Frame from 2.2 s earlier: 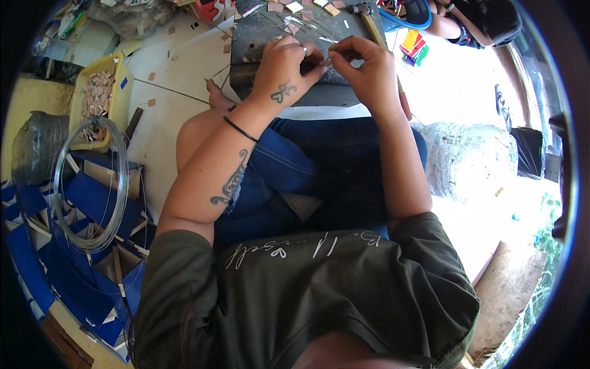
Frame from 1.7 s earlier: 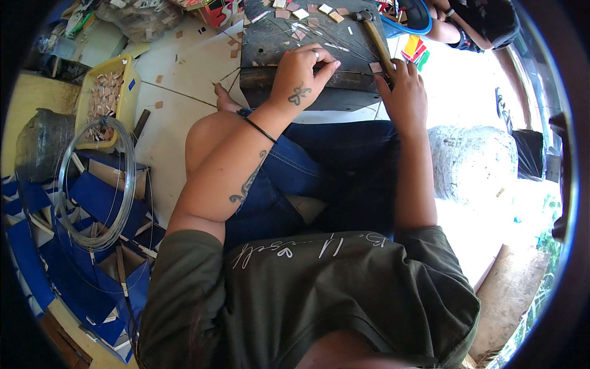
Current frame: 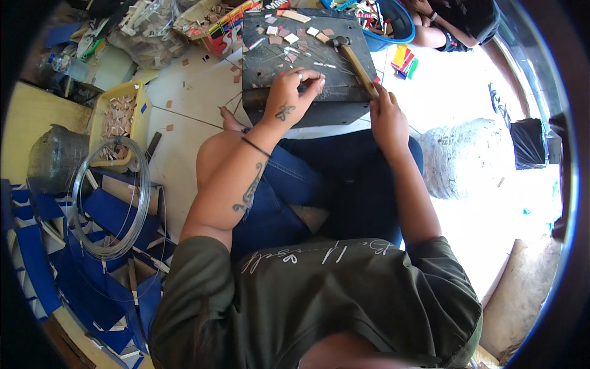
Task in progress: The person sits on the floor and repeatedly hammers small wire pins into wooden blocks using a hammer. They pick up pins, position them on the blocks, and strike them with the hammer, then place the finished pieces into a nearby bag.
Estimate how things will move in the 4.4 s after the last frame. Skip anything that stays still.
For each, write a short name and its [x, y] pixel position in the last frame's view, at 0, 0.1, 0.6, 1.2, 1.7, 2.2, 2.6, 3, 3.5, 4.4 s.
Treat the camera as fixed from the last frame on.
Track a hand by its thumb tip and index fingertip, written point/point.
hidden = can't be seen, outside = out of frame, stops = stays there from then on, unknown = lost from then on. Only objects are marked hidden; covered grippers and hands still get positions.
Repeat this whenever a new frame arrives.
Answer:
wooden-handled hammer: [362, 75] [359, 71] [351, 50] [351, 50] [351, 50] [351, 50] [351, 50] [359, 71] [364, 95] [375, 97]
small wooden block with wire pin: [319, 87] [318, 89] [329, 78] [332, 87] [333, 83] [320, 87] [314, 82] [314, 88] stops
left hand: [323, 81]/[322, 80] [321, 81]/[321, 81] [328, 70]/[337, 94] [325, 84]/[325, 111] [334, 90]/[333, 90] [322, 94]/[317, 87] [320, 88]/[316, 83] [319, 84]/[313, 86] [320, 82]/[314, 84] [321, 92]/[324, 80]
right hand: [373, 103]/[378, 81] [366, 90]/[370, 73] [332, 64]/[331, 69] [336, 76]/[336, 88] [335, 73]/[337, 76] [326, 77]/[331, 74] [318, 80]/[324, 76] [366, 95]/[375, 78] [385, 133]/[381, 104] [387, 140]/[388, 114]

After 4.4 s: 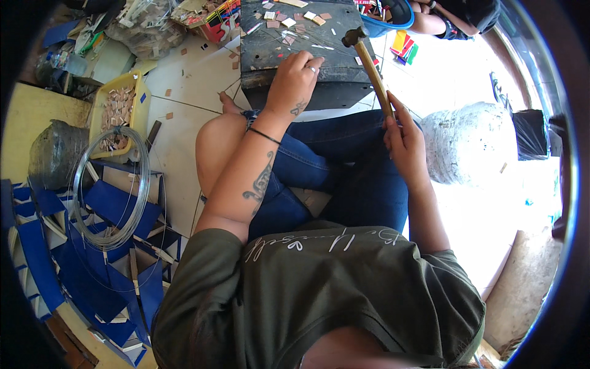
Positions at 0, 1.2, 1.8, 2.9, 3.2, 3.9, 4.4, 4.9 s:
wooden-handled hammer: [373, 76] [358, 89] [374, 78] [354, 64] [357, 64] [363, 51] [360, 42] [362, 56]
small wooden block with wire pin: [316, 68] [308, 74] [304, 66] hidden hidden hidden hidden hidden
left hand: [319, 73]/[322, 61] [304, 78]/[306, 73] [312, 62]/[311, 59] [314, 59]/[310, 62] [314, 59]/[308, 62] [310, 57]/[306, 57] [125, 89]/[123, 89] [177, 58]/[166, 38]
right hand: [387, 120]/[388, 94] [374, 125]/[371, 96] [385, 121]/[387, 94] [381, 108]/[371, 75] [381, 110]/[373, 76] [379, 91]/[377, 62] [356, 61]/[358, 45] [335, 43]/[336, 31]

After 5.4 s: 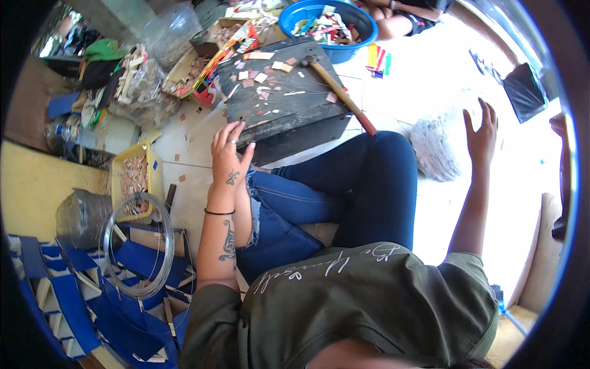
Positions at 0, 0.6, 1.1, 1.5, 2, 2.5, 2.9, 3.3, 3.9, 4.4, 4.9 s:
large clear plastic jug: [445, 143] [475, 182] [477, 201] [472, 215] [471, 213] [467, 210] [466, 214] [465, 215] [463, 215] stops
left hand: [250, 144]/[243, 124] [402, 199]/[428, 196] [422, 211]/[433, 204] [417, 212]/[419, 206] [417, 220]/[418, 214] stops
right hand: [468, 109]/[486, 99] [426, 198]/[428, 195] [438, 185]/[436, 178] [415, 160]/[421, 141] [411, 172]/[422, 158] [414, 176]/[426, 161] [414, 176]/[428, 162] [413, 172]/[425, 164] [415, 175]/[421, 169] [414, 178]/[420, 172] [418, 181]/[423, 176]

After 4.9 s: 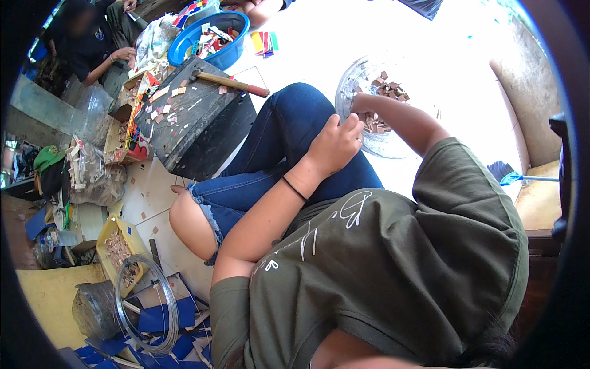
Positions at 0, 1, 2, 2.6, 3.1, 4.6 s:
large clear plastic jug: [385, 105] [381, 73] [364, 50] [364, 50] [364, 50] hidden
handful of small wooden blocks: [367, 118] [411, 34] [244, 20] [239, 32] [234, 38] [177, 78]
pile of thin wire pins: hidden [179, 113] [179, 113] [196, 115] [197, 120] [205, 113]
left hand: [356, 140]/[352, 138] [389, 79]/[391, 61] [233, 101]/[219, 88] [207, 114]/[189, 105] [197, 127]/[177, 120] [135, 130]/[119, 136]
right hand: [352, 116]/[356, 110] [411, 17]/[394, 9] [235, 6]/[224, 10] [233, 18]/[223, 18] [227, 25]/[218, 25] [176, 89]/[175, 83]

